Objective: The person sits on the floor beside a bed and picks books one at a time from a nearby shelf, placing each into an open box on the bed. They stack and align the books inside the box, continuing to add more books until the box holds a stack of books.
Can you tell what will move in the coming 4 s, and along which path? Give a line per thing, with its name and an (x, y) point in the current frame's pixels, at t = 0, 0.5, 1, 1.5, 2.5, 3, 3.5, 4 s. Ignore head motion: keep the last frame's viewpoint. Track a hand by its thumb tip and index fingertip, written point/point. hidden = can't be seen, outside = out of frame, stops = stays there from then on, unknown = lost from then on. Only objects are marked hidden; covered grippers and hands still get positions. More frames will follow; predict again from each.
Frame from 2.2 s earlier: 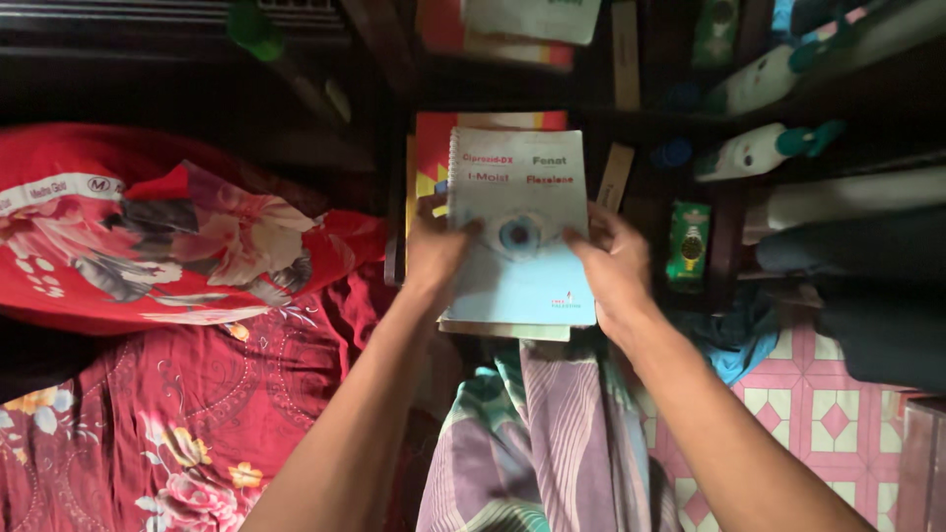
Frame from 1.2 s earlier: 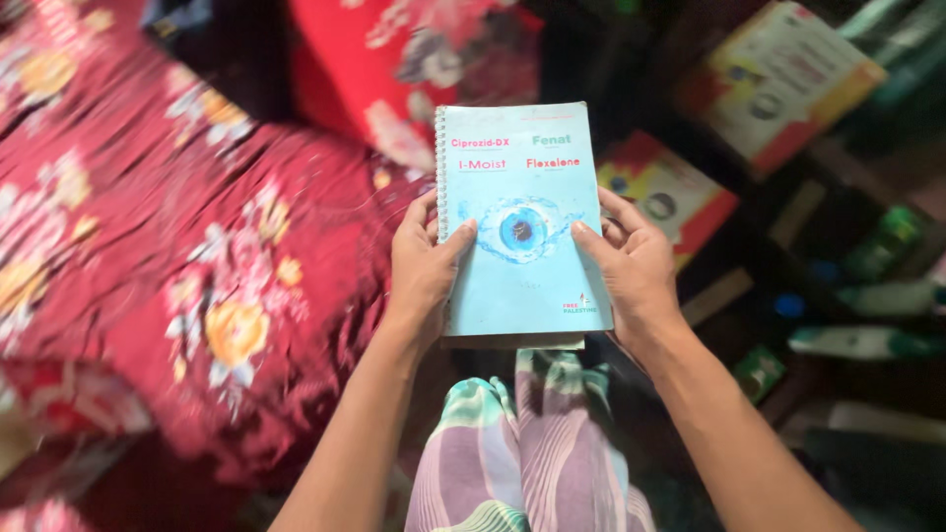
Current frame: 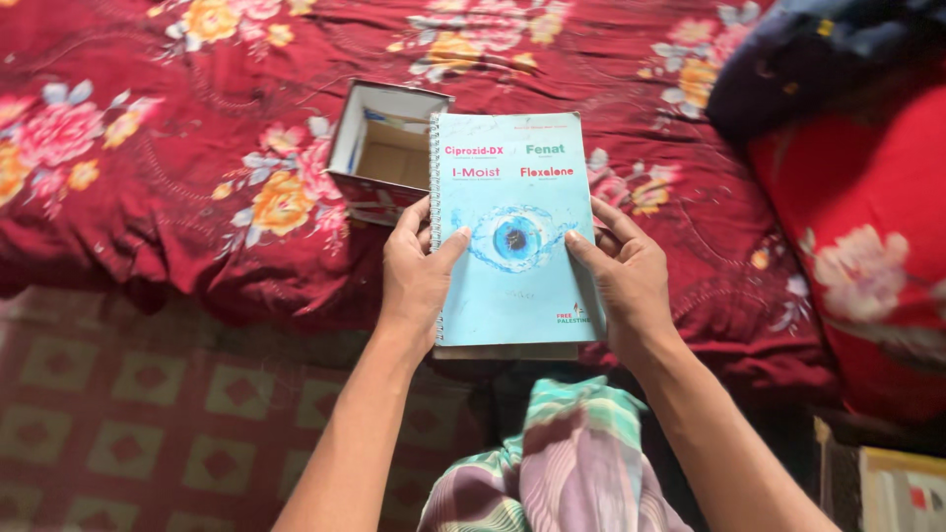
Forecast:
light blue spiral notebook with thin booklet: (514, 232) (453, 184) (451, 163) (411, 144) (391, 142) (399, 147) (397, 141) (409, 144)
left hand: (467, 231)/(448, 194) (405, 183)/(391, 160) (399, 153)/(400, 136) (380, 161)/(380, 157) (368, 157)/(370, 142) (374, 162)/(373, 149) (383, 141)/(376, 125) (381, 60)/(381, 62)
right hand: (568, 238)/(583, 197) (499, 160)/(505, 129) (492, 128)/(489, 116) (421, 135)/(392, 70) (415, 106)/(391, 101) (423, 112)/(407, 102) (420, 111)/(401, 94) (418, 56)/(403, 20)

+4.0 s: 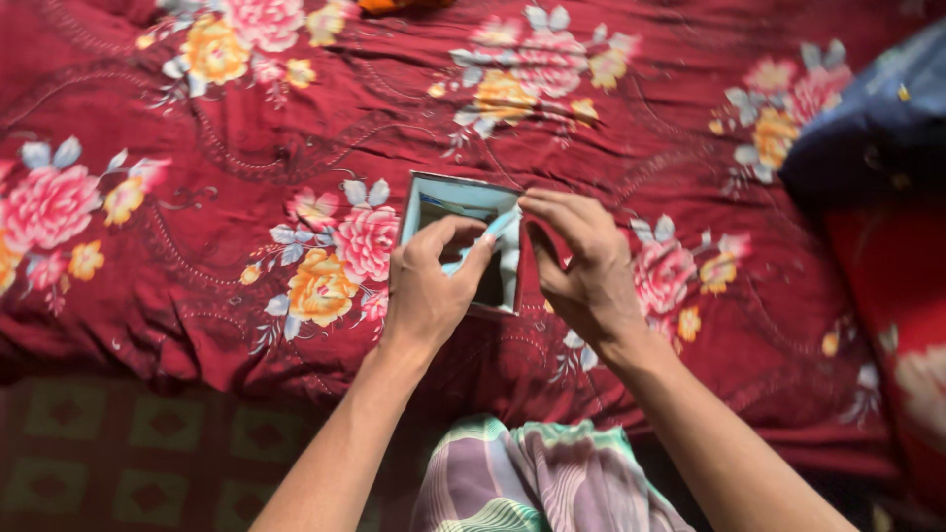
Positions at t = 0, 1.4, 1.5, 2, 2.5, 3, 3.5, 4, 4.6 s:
left hand: (488, 238)/(482, 230) outside outside outside outside outside outside outside outside
right hand: (535, 237)/(523, 200) outside outside outside outside outside outside outside outside

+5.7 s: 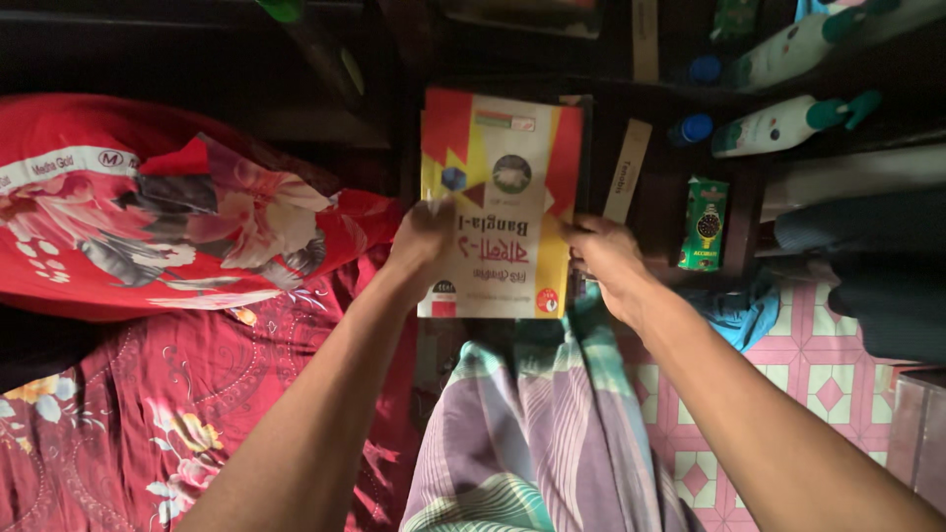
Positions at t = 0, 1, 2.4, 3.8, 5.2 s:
red, yellow and white Bangla textbook: (500, 204) (518, 234) outside outside outside
left hand: (448, 195)/(453, 217) (438, 247)/(426, 214) outside outside outside
right hand: (558, 229)/(555, 226) (585, 224)/(561, 213) outside outside outside

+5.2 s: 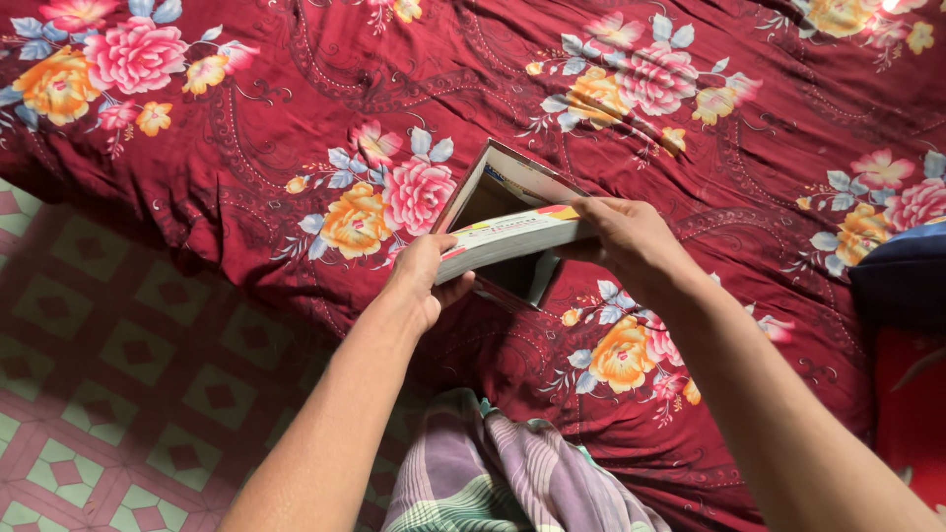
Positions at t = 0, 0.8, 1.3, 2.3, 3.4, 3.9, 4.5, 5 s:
red, yellow and white Bangla textbook: (511, 236) (495, 235) (501, 239) (503, 241) (517, 237) (533, 241) stops
left hand: (451, 235)/(463, 240) (447, 267)/(455, 225) (465, 263)/(475, 234) (450, 264)/(463, 246) (473, 267)/(477, 233) (563, 296)/(568, 278) outside outside
right hand: (581, 198)/(556, 210) (552, 240)/(531, 214) (553, 244)/(531, 222) (551, 229)/(541, 218) (546, 247)/(548, 200) (615, 316)/(624, 293) outside outside

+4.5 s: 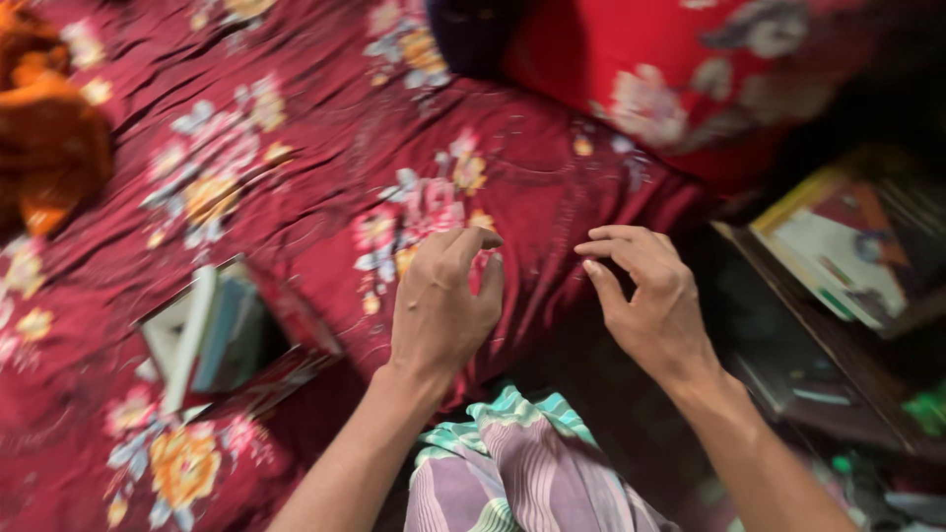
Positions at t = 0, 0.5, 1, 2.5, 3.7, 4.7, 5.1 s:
dark Business Organization textbook: (843, 251) (843, 251) (843, 251) (836, 249) (841, 202) (488, 227) (366, 284)
left hand: (494, 259)/(493, 242) (773, 270)/(772, 256) (833, 189)/(842, 176) (820, 242)/(817, 205) (829, 208)/(812, 180) (468, 320)/(429, 283) (353, 390)/(312, 368)
right hand: (589, 263)/(585, 246) (810, 295)/(815, 275) (874, 263)/(886, 244) (883, 289)/(916, 280) (926, 243)/outside (562, 250)/(565, 189) (427, 293)/(405, 237)

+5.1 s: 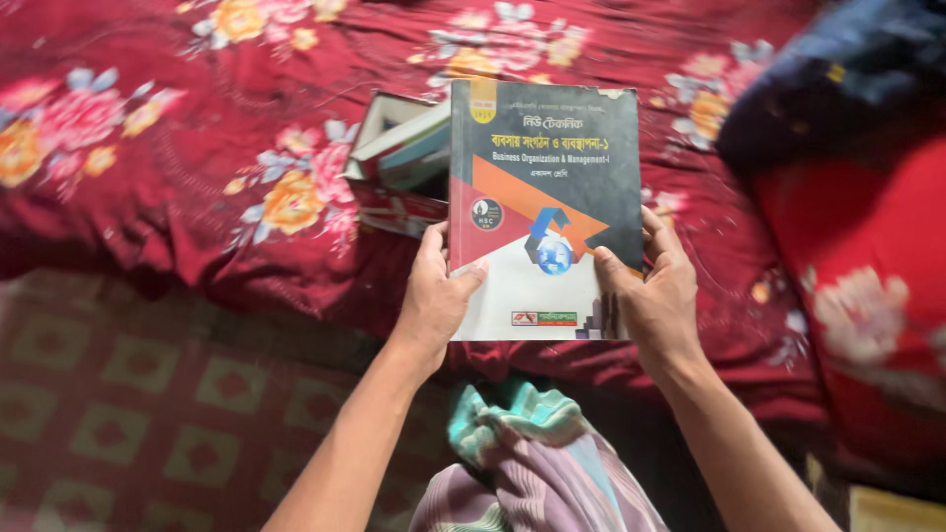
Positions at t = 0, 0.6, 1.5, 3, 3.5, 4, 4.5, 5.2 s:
dark Business Organization textbook: (545, 211) (481, 126) (403, 113) (381, 112) (400, 127) stops
left hand: (486, 261)/(472, 222) (444, 181)/(424, 164) (371, 145)/(381, 142) (342, 134)/(364, 113) (364, 155)/(379, 140) (400, 152)/(381, 132) (400, 173)/(390, 138) (381, 177)/(390, 138)
right hand: (599, 254)/(621, 205) (537, 136)/(543, 94) (427, 129)/(425, 99) (410, 101)/(393, 91) (430, 129)/(412, 109) (404, 142)/(397, 95) (401, 141)/(399, 100) (403, 141)/(405, 100)

